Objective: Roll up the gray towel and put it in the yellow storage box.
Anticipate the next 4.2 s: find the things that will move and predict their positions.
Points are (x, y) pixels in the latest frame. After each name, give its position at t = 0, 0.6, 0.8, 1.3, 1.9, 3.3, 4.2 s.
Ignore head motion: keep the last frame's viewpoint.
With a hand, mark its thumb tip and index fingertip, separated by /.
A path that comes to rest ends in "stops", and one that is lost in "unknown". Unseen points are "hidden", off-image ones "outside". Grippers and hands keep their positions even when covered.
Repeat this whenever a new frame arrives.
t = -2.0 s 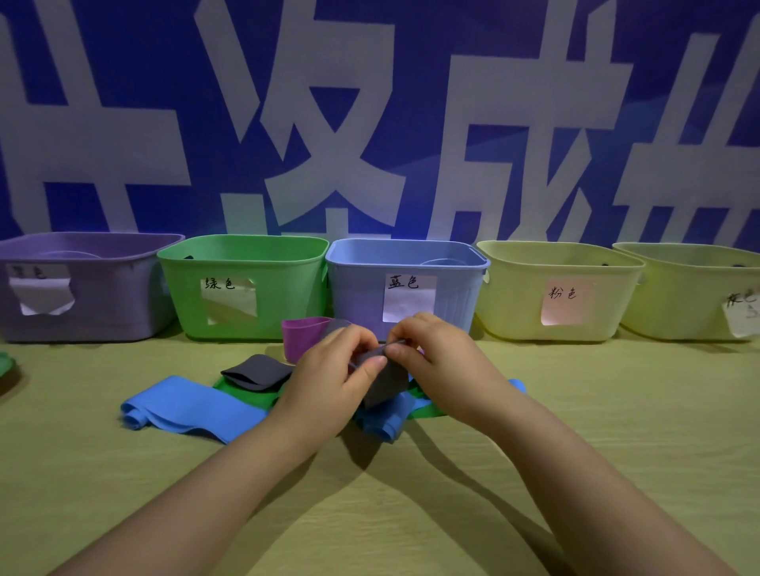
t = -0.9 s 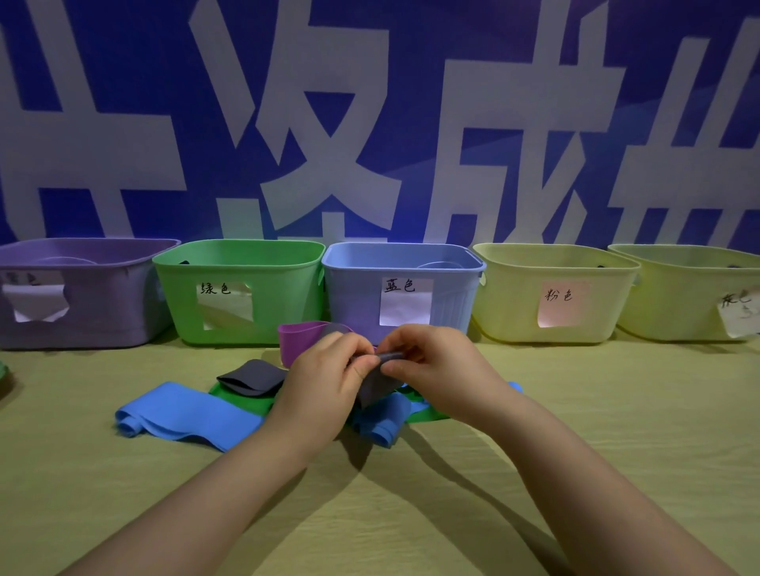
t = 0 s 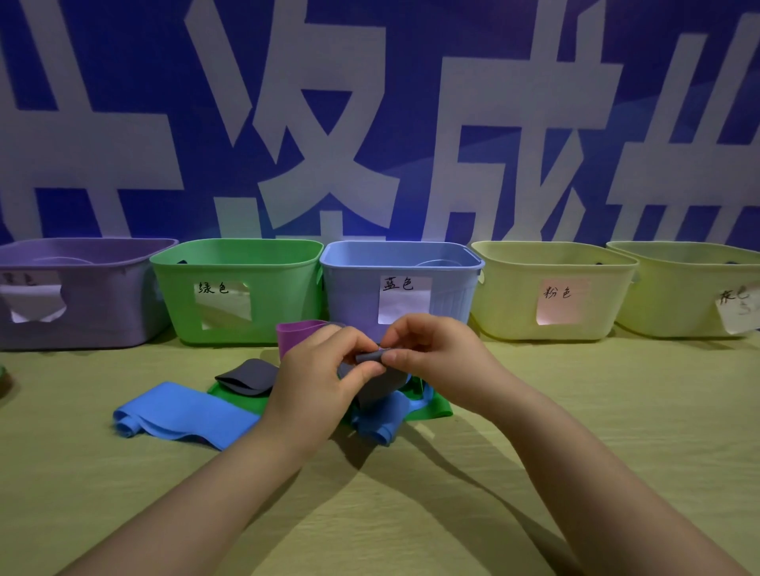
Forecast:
gray towel strip: (379, 373) (379, 374) (380, 359) (380, 362) (376, 354) (371, 344) (373, 346)
left hand: (384, 361)/(376, 356) (377, 358)/(378, 366) (384, 362)/(382, 353) (380, 355)/(378, 355) (368, 347)/(367, 352) (374, 354)/(361, 343) (366, 336)/(353, 351)
right hand: (377, 356)/(381, 350) (379, 360)/(376, 359) (385, 347)/(377, 344) (379, 346)/(375, 348) (372, 359)/(367, 348) (380, 345)/(378, 324) (373, 347)/(371, 336)

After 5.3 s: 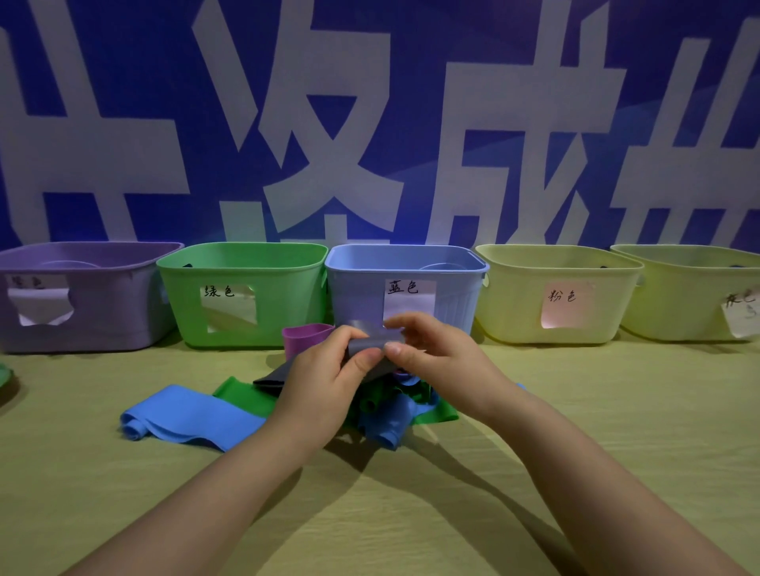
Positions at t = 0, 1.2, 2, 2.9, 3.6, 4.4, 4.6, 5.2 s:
gray towel strip: (376, 347) (410, 328) (383, 380) (379, 347) (371, 336) (373, 356) (364, 341) (449, 324)
left hand: (377, 347)/(377, 355) (386, 372)/(368, 350) (389, 355)/(376, 330) (383, 356)/(375, 338) (377, 347)/(361, 324) (398, 370)/(384, 335) (383, 346)/(366, 329) (482, 325)/(450, 321)
right hand: (379, 344)/(377, 336) (438, 284)/(412, 302) (385, 328)/(383, 336) (382, 337)/(388, 340) (378, 340)/(377, 317) (382, 327)/(392, 359) (376, 334)/(372, 319) (459, 344)/(450, 309)

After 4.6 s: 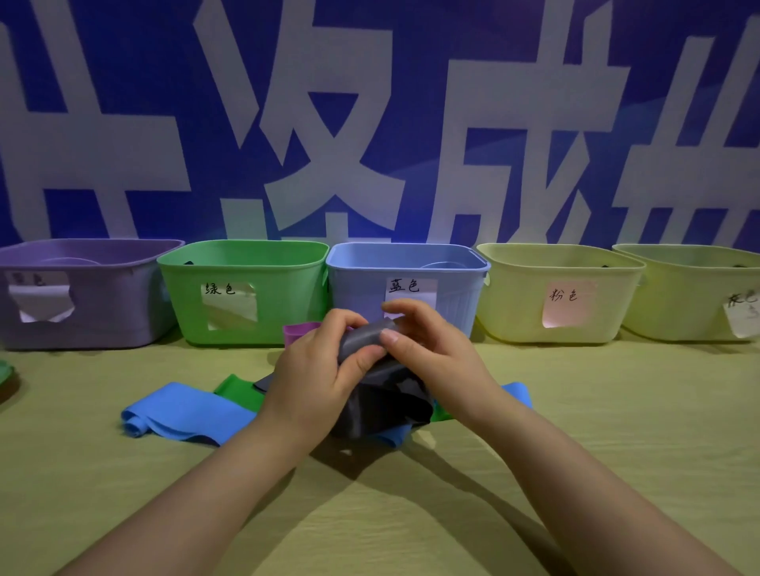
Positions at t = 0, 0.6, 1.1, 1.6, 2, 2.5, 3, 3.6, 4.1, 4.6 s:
gray towel strip: (366, 340) (451, 323) (727, 323) (728, 268) (703, 253) hidden hidden hidden hidden hidden
gray towel strip: (380, 407) (380, 407) (380, 407) (380, 407) (380, 407) (380, 407) (380, 407) (380, 407) (358, 408) (380, 394)
left hand: (384, 344)/(367, 327) (484, 324)/(452, 319) (753, 353)/(744, 316) (735, 272)/(719, 254) (696, 254)/(687, 236) (691, 269)/(672, 277) (520, 259)/(495, 273) (347, 352)/(344, 355) (335, 359)/(336, 358) (326, 354)/(317, 328)
right hand: (377, 332)/(374, 317) (460, 343)/(452, 307) (746, 325)/(724, 296) (744, 272)/(736, 250) (723, 252)/(716, 227) (686, 266)/(663, 272) (500, 272)/(487, 274) (354, 352)/(348, 353) (354, 395)/(359, 372) (391, 375)/(390, 334)

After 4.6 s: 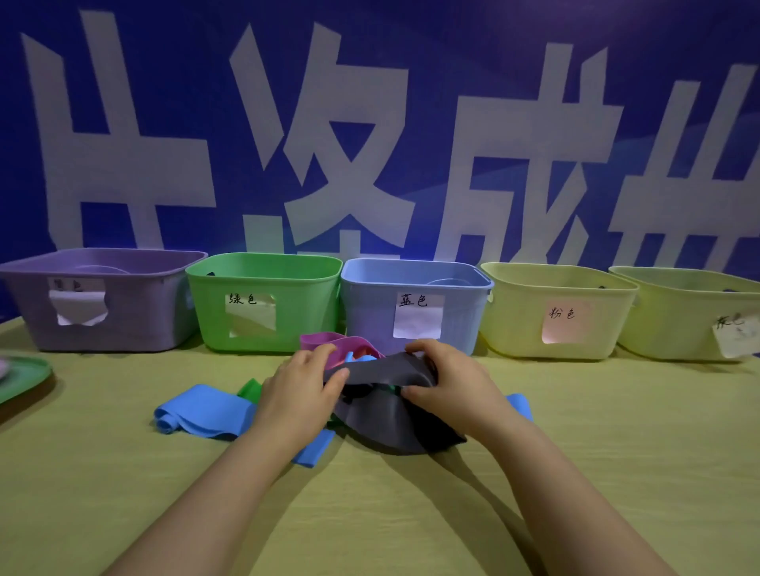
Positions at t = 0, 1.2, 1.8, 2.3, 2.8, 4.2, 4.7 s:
gray towel strip: (389, 401) (415, 438) (411, 409) (391, 385) (382, 397) (374, 400) (373, 400)
left hand: (343, 362)/(333, 338) (423, 417)/(420, 373) (420, 436)/(407, 371) (389, 372)/(383, 367) (377, 365)/(386, 354) (388, 375)/(392, 362) (381, 368)/(383, 362)
right hand: (403, 382)/(402, 345) (440, 441)/(451, 434) (428, 397)/(429, 405) (403, 346)/(403, 349) (389, 366)/(392, 356) (389, 355)/(381, 360) (376, 369)/(384, 368)

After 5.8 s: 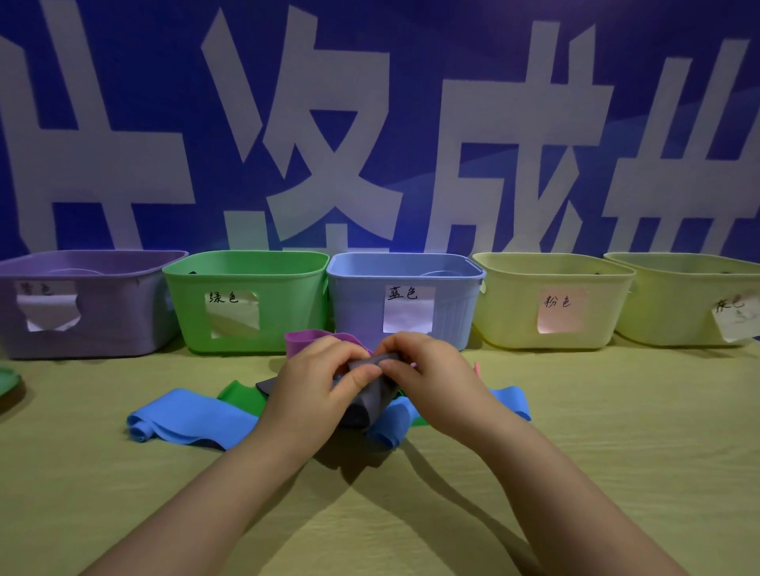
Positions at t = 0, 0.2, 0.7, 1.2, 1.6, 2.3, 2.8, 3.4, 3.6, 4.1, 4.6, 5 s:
gray towel strip: (370, 392) (370, 395) (363, 399) (369, 404) (369, 403) (377, 389) (361, 392) (373, 385) (370, 383) (366, 370) (365, 361) (366, 353)
left hand: (378, 363)/(374, 362) (370, 358)/(376, 354) (363, 353)/(369, 357) (379, 373)/(373, 367) (377, 366)/(375, 364) (382, 375)/(380, 362) (365, 361)/(367, 363) (374, 371)/(374, 362) (367, 365)/(372, 357) (371, 345)/(367, 347) (355, 338)/(355, 356) (368, 355)/(368, 348)
right hand: (376, 357)/(366, 358) (384, 364)/(372, 360) (362, 362)/(369, 350) (371, 366)/(377, 369) (374, 363)/(369, 374) (377, 359)/(371, 362) (364, 372)/(363, 355) (374, 365)/(378, 370) (374, 355)/(370, 367) (368, 356)/(366, 359) (362, 359)/(366, 346) (373, 344)/(367, 345)

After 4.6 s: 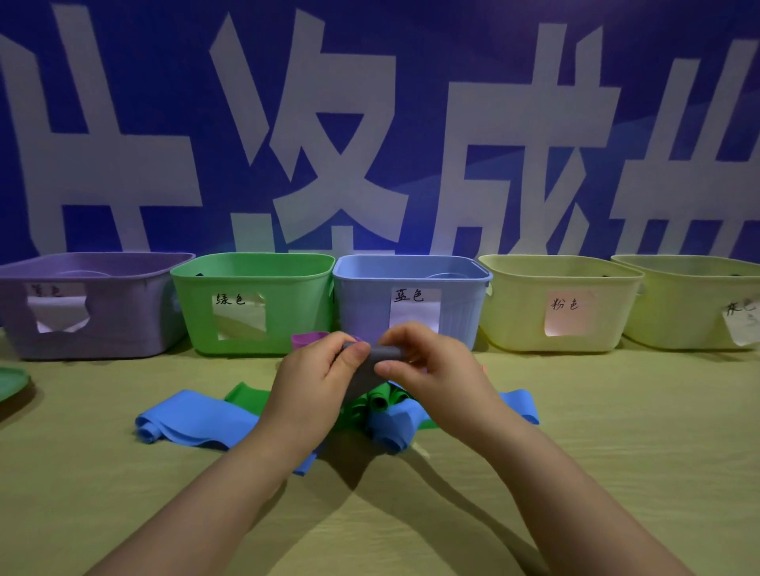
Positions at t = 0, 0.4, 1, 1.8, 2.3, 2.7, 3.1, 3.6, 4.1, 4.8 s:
gray towel strip: (373, 363) (374, 355) (362, 349) (359, 352) (354, 349) (368, 356) (365, 355) (364, 361) (374, 361) (364, 362)
left hand: (363, 340)/(362, 359) (376, 358)/(376, 350) (368, 351)/(371, 329) (373, 359)/(371, 340) (380, 346)/(354, 356) (382, 365)/(375, 342) (377, 357)/(361, 347) (379, 363)/(372, 328) (393, 372)/(359, 285) (379, 359)/(358, 353)
right hand: (370, 362)/(374, 349) (381, 347)/(375, 347) (379, 343)/(365, 339) (377, 344)/(372, 341) (369, 354)/(364, 330) (386, 331)/(381, 354) (373, 350)/(365, 324) (380, 348)/(380, 331) (390, 343)/(395, 326) (377, 346)/(366, 347)

